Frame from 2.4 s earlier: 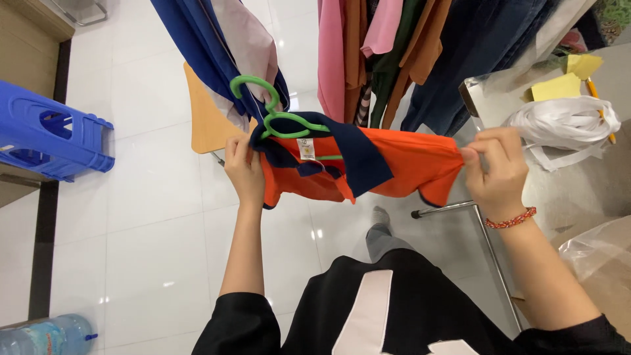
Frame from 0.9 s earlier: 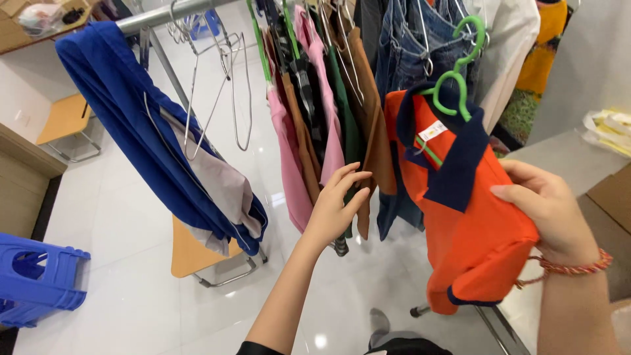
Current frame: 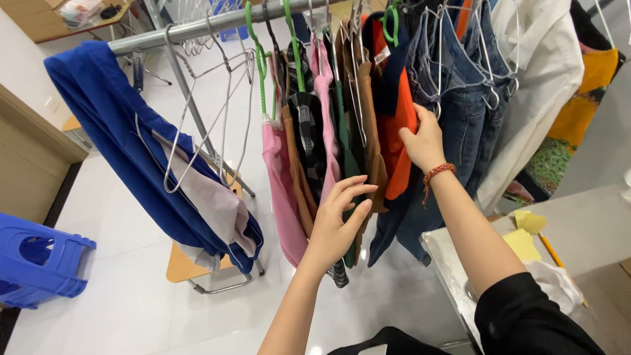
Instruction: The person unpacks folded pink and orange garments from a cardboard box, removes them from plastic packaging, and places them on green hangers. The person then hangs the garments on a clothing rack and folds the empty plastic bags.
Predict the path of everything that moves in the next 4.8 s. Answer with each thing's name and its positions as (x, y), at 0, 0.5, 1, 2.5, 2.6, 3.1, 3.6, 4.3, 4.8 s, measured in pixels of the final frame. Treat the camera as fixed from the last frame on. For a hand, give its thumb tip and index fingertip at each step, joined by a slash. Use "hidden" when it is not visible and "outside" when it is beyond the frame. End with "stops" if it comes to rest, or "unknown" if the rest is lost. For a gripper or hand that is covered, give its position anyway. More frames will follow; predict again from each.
orange polo shirt on green hanger: (394, 118) (381, 149) stops
left hand: (370, 201)/(377, 187) (396, 292)/(407, 280) outside outside outside outside outside outside outside
right hand: (406, 129)/(411, 104) (421, 266)/(414, 254) outside outside outside outside outside outside unknown

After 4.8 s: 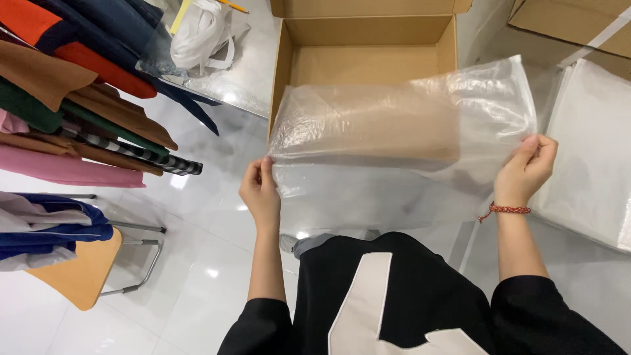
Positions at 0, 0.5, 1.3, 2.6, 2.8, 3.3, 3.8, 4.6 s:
clear plastic zip bag: (402, 143) (385, 155) (383, 156) (421, 170) (409, 169) (385, 180) (388, 188) (372, 122)
left hand: (265, 159)/(274, 167) (274, 146)/(284, 159) (256, 159)/(265, 162) (404, 128)/(402, 125) (401, 129)/(399, 134) (385, 134)/(386, 141) (391, 140)/(393, 149) (281, 96)/(274, 84)
right hand: (536, 140)/(525, 144) (493, 123)/(477, 133) (497, 127)/(486, 134) (407, 132)/(404, 127) (413, 120)/(402, 133) (397, 132)/(396, 148) (398, 143)/(396, 156) (481, 45)/(475, 62)

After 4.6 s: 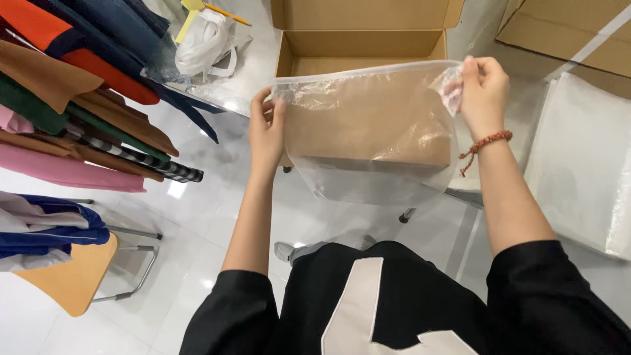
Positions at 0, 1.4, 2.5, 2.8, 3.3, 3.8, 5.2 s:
clear plastic zip bag: (367, 128) (374, 167) (372, 155) (354, 137) (313, 106) (236, 57) (244, 104)
left hand: (280, 101)/(273, 90) (294, 179)/(299, 189) (254, 119)/(268, 123) (240, 75)/(256, 85) (215, 27)/(227, 38) outside (205, 72)/(209, 79)
right hand: (469, 57)/(463, 73) (469, 144)/(464, 162) (491, 114)/(482, 122) (482, 95)/(467, 103) (370, 131)/(394, 78) outside (193, 16)/(203, 17)

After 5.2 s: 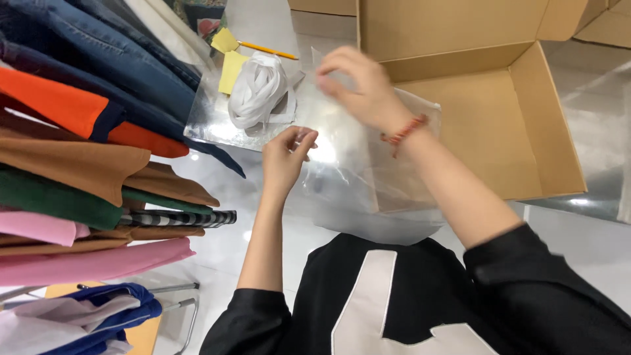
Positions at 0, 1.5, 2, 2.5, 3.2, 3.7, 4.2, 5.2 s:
clear plastic zip bag: (365, 163) (394, 158) (503, 133) (615, 170) outside outside outside outside
left hand: (314, 134)/(315, 140) (302, 97)/(306, 110) (400, 33)/(409, 42) (587, 80)/(613, 36) outside outside outside/(621, 111) (629, 143)/(614, 145)
right hand: (319, 80)/(319, 76) (517, 157)/(503, 150) outside outside outside outside outside outside

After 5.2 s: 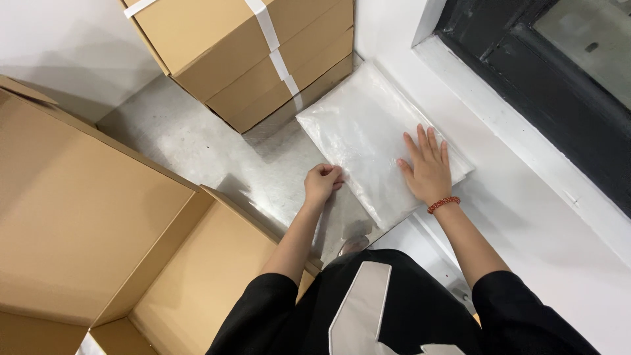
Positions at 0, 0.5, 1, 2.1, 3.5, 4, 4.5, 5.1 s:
left hand: (338, 169)/(337, 171) (435, 161)/(426, 140) (416, 197)/(405, 155) (414, 129)/(404, 103) (366, 118)/(366, 101) (361, 121)/(367, 105) (360, 118)/(362, 98) (360, 118)/(365, 98)
right hand: (399, 159)/(405, 135) (395, 173)/(400, 144) (397, 170)/(402, 141) (395, 164)/(409, 138) (370, 105)/(366, 93) (358, 129)/(364, 101) (364, 171)/(360, 133) (367, 197)/(365, 153)

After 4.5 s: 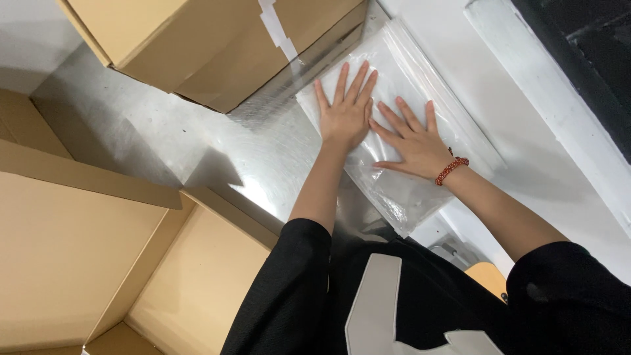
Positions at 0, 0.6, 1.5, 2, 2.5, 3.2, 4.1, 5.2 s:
left hand: (370, 100)/(374, 71) (370, 100)/(377, 72) (385, 103)/(387, 81) (383, 99)/(388, 77) (385, 100)/(390, 77) (333, 121)/(302, 105) (371, 160)/(334, 137) (154, 343)/(138, 334)
right hand: (374, 169)/(370, 120) (375, 196)/(375, 144) (374, 107)/(386, 74) (376, 156)/(407, 105) (385, 217)/(420, 152) (463, 169)/(481, 158) (481, 159)/(491, 146) (248, 224)/(231, 208)

